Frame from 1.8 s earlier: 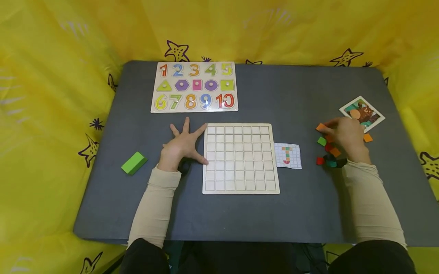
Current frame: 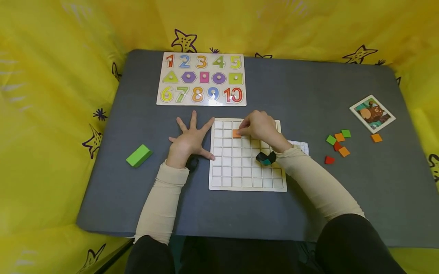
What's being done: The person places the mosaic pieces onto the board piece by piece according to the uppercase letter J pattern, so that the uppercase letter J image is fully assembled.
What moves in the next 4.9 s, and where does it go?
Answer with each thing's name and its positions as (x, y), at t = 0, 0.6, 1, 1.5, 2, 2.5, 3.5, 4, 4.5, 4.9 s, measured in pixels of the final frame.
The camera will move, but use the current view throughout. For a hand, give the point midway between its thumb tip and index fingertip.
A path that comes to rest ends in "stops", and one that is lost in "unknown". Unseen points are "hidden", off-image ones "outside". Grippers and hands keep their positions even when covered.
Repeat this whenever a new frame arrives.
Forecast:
green square tile: (331, 140) (331, 140) (331, 140) (329, 137) (300, 133) (256, 136) (246, 135) stops
right hand: (236, 133) (277, 131) (327, 137) (330, 139) (302, 133) (255, 134) (247, 133) (292, 134) (329, 135) (343, 136)

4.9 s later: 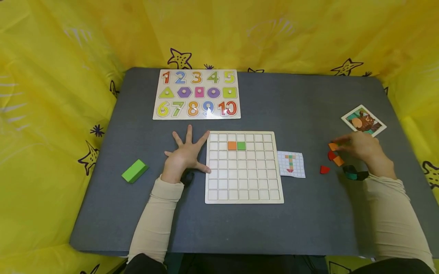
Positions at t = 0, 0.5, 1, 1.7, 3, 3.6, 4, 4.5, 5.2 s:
orange square tile: (333, 146) (334, 147) (291, 143) (253, 144) stops
orange square tile: (338, 161) (338, 161) (338, 161) (338, 161) (338, 161) (338, 161) (338, 161) (337, 160) (319, 151)
right hand: (336, 144) (338, 147) (295, 142) (255, 143) (278, 145) (316, 145) (332, 147) (337, 159) (321, 152)

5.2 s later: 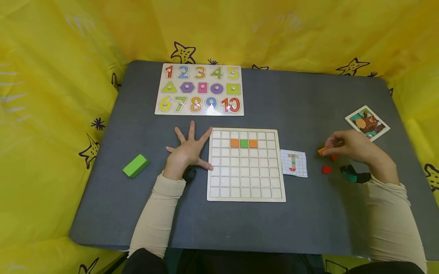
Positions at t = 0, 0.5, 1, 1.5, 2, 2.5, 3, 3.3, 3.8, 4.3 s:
orange square tile: (322, 151) (264, 149) (244, 152) stops
green square tile: (343, 142) (343, 142) (343, 142) (343, 142) (343, 142) (343, 142) (343, 142) (341, 141) (298, 138) (259, 155)
right hand: (324, 152) (262, 149) (241, 152) (239, 154) (261, 151) (329, 142) (344, 142) (341, 142) (300, 139) (261, 155)

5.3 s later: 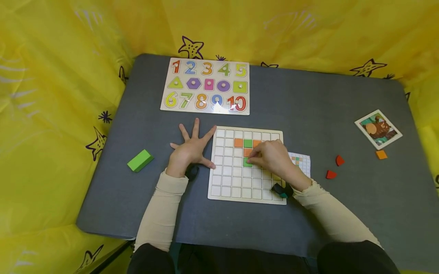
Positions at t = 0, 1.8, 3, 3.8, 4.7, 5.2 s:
orange square tile: (381, 155) hidden (359, 154) (259, 163) (247, 170) (248, 170)
right hand: (246, 162) (383, 149) (363, 152) (261, 163) (247, 170) (284, 160)

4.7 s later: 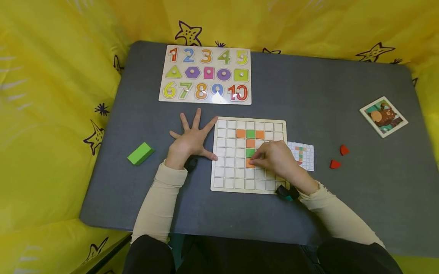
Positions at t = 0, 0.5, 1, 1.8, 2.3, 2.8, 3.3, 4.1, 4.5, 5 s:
red quarter-circle tile: (344, 150) (344, 150) (344, 150) (341, 147) (328, 146) (278, 158) (252, 173) stops
right hand: (250, 163) (288, 152) (331, 149) (343, 147) (330, 146) (278, 158) (251, 173) (247, 175) (268, 163) (306, 161)

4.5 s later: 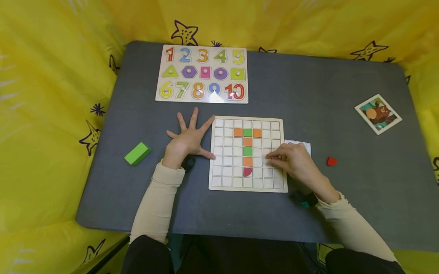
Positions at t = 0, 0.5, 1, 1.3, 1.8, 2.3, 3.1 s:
red quarter-circle tile: (331, 161) (332, 161) (332, 161) (332, 160) (327, 153) (299, 150) hidden
right hand: (265, 162) (303, 158) (325, 162) (331, 162) (332, 156) (300, 151) unknown

